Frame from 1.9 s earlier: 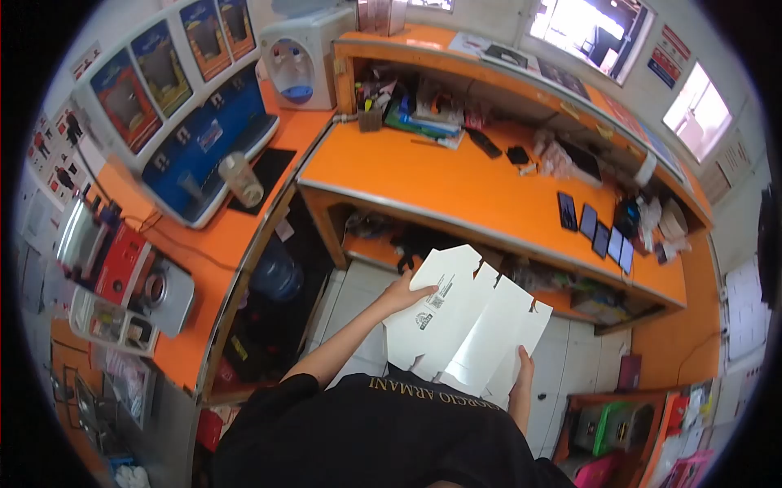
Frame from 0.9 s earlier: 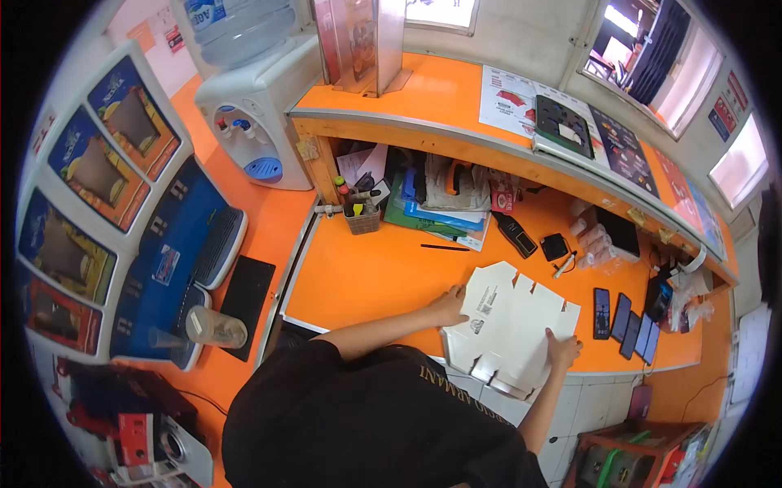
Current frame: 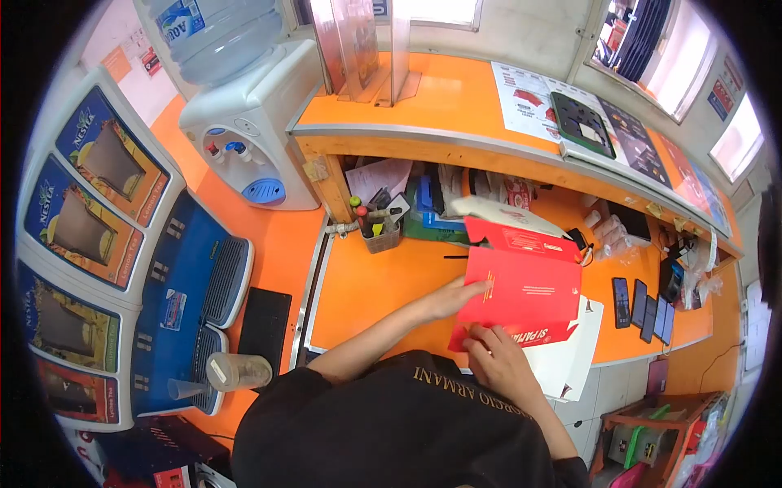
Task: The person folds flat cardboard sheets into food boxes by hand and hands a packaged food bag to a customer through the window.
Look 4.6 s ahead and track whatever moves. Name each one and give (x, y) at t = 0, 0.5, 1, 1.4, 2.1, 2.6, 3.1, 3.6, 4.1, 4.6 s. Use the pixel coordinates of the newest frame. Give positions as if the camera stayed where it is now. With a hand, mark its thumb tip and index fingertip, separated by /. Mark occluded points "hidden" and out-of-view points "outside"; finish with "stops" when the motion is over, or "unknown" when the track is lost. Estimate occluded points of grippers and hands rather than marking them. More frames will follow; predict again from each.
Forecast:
red and white cardboard food box: (519, 283) (442, 279) (468, 245) (475, 324) (456, 329) (458, 333) (477, 266) (480, 266) (452, 272) (448, 259)
left hand: (492, 280)/(500, 274) (515, 298)/(519, 280) (515, 302)/(526, 278) (457, 346)/(477, 338) (451, 350)/(457, 353) (456, 348)/(465, 351) (410, 258)/(390, 219) (446, 267)/(455, 261) (468, 254)/(472, 241) (463, 261)/(471, 258)
right hand: (476, 353)/(474, 339) (525, 304)/(539, 289) (524, 301)/(530, 297) (503, 310)/(501, 284) (466, 326)/(460, 305) (470, 341)/(467, 330) (518, 291)/(537, 257) (467, 314)/(477, 277) (480, 303)/(501, 278) (483, 284)/(495, 259)

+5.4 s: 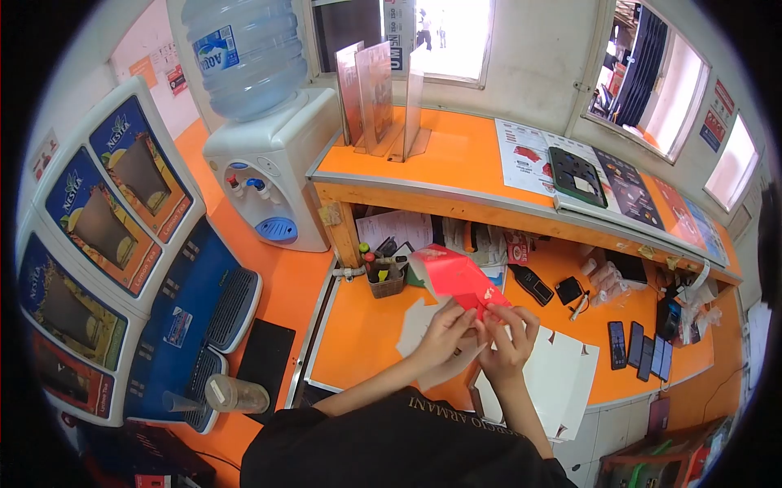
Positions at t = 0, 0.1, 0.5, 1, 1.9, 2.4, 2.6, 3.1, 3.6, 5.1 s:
red and white cardboard food box: (457, 296) (462, 294) (467, 340) (453, 340) (459, 317) (501, 326) (487, 331) (489, 316) (453, 327) (415, 305)
left hand: (470, 310)/(481, 309) (472, 309)/(484, 307) (460, 362)/(463, 359) (437, 352)/(445, 345) (451, 350)/(462, 342) (480, 379)/(479, 299) (461, 375)/(446, 286) (424, 367)/(422, 276) (387, 282)/(414, 283) (390, 320)/(377, 305)
right hand: (477, 323)/(484, 317) (482, 316)/(491, 311) (485, 334)/(495, 303) (457, 373)/(465, 332) (459, 367)/(461, 356) (474, 359)/(480, 341) (485, 378)/(505, 334) (510, 374)/(548, 303) (525, 323)/(507, 306) (580, 370)/(598, 364)

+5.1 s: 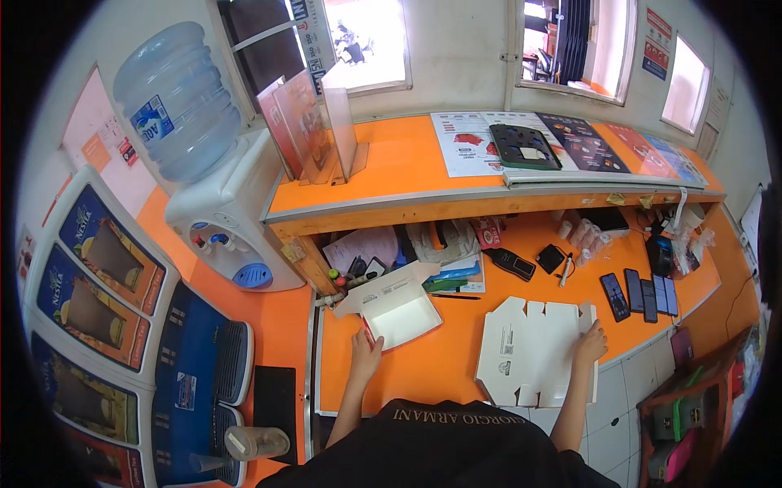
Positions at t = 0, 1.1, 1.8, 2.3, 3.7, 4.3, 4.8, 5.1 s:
red and white cardboard food box: (398, 315) (421, 313) stops
red and white cardboard food box: (535, 354) (561, 341) (587, 359) (603, 371) (655, 375) (639, 387) (621, 363) (622, 364)
left hand: (379, 335)/(363, 324) (516, 329)/(518, 318) (589, 374)/(590, 360) (597, 395)/(595, 372) (612, 381)/(597, 346) (618, 379)/(617, 374) (617, 367)/(617, 350) (598, 356)/(610, 344)
right hand: (583, 333)/(600, 321) (514, 407)/(518, 391) (608, 397)/(620, 384) (628, 389)/(628, 379) (685, 379)/(689, 364) (611, 431)/(629, 416) (631, 399)/(648, 377) (622, 411)/(635, 394)

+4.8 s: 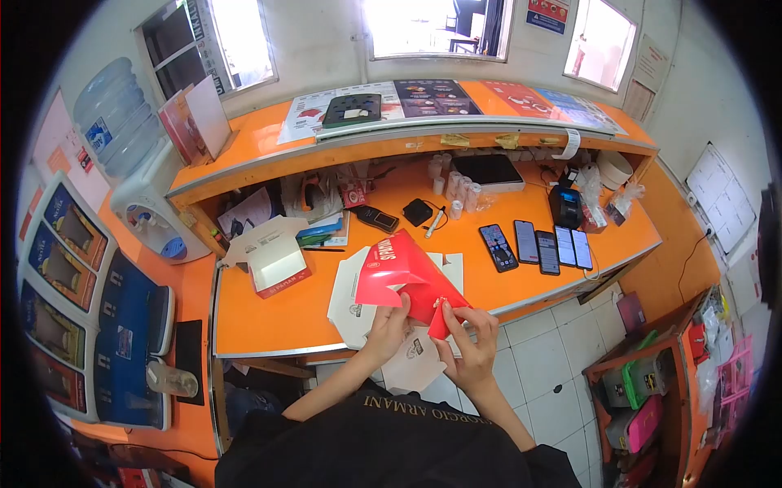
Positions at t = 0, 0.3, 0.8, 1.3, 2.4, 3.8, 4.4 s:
red and white cardboard food box: (407, 287) (408, 287) (415, 294) (425, 334) (319, 261) (245, 237) (246, 247)
left hand: (401, 291)/(414, 277) (368, 275)/(400, 269) (393, 303)/(413, 292) (393, 353)/(404, 344) (346, 305)/(359, 292) (253, 269)/(250, 260) (251, 282)/(246, 262)
right hand: (436, 334)/(445, 306) (422, 347)/(422, 323) (426, 323)/(434, 309) (430, 340)/(428, 313) (364, 313)/(365, 308) (288, 235)/(294, 219) (295, 254)/(297, 239)

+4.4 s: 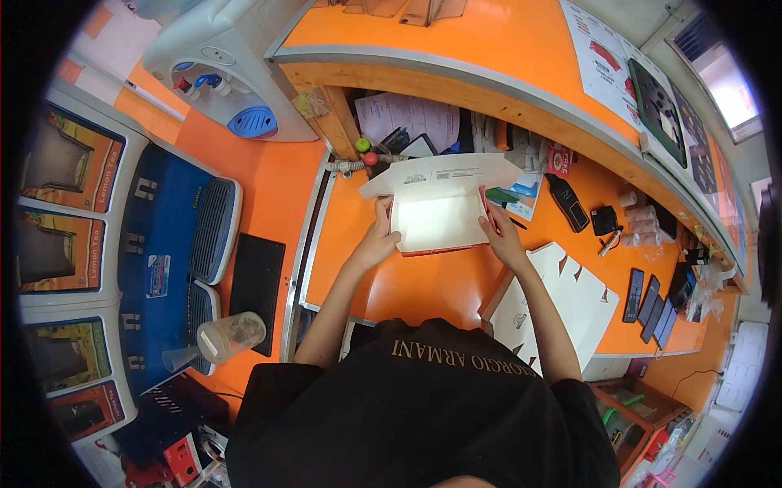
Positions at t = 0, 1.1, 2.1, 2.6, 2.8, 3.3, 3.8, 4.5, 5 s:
red and white cardboard food box: (439, 213) (448, 222) (573, 363) stops
red and white cardboard food box: hidden hidden (581, 349) (599, 397) (599, 402) (608, 375) (590, 367) (580, 389) (593, 392)
left hand: (397, 232)/(394, 195) (396, 223)/(393, 192) (553, 338)/(551, 326) (591, 377)/(589, 355) (598, 391)/(601, 371) (595, 399)/(607, 375) (563, 396)/(574, 381) (563, 391)/(562, 382) (596, 392)/(608, 370)
right hand: (479, 219)/(484, 192) (493, 219)/(492, 192) (612, 342)/(621, 337) (548, 437)/(555, 434) (589, 431)/(612, 427) (595, 413)/(607, 414) (609, 396)/(624, 382) (598, 394)/(606, 389) (583, 407)/(608, 393)

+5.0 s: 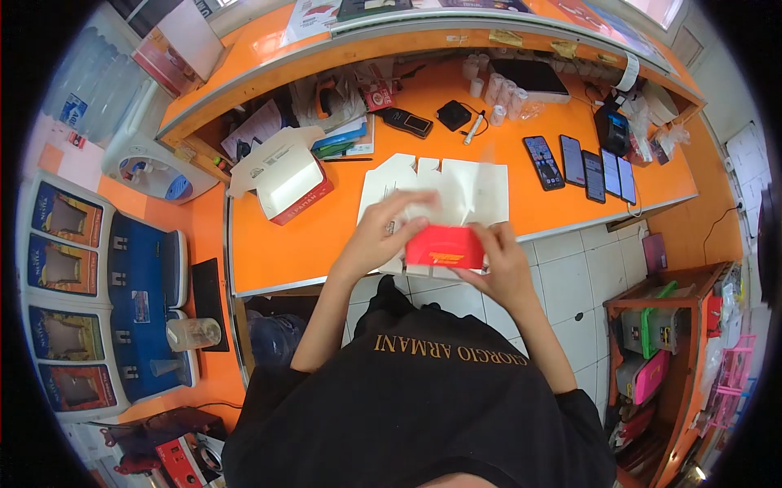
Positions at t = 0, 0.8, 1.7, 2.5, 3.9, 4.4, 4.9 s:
red and white cardboard food box: (448, 234) (442, 201) (406, 194) (419, 191) (407, 227) (380, 174) (287, 168)
left hand: (426, 222)/(429, 194) (394, 194)/(414, 193) (427, 204)/(429, 192) (430, 211)/(446, 199) (380, 254)/(402, 242) (363, 210)/(378, 188) (283, 208)/(245, 171)
right hand: (458, 261)/(474, 226) (448, 247)/(456, 209) (445, 230)/(457, 193) (453, 222)/(462, 207) (424, 246)/(429, 238) (385, 213)/(386, 201) (307, 197)/(317, 143)

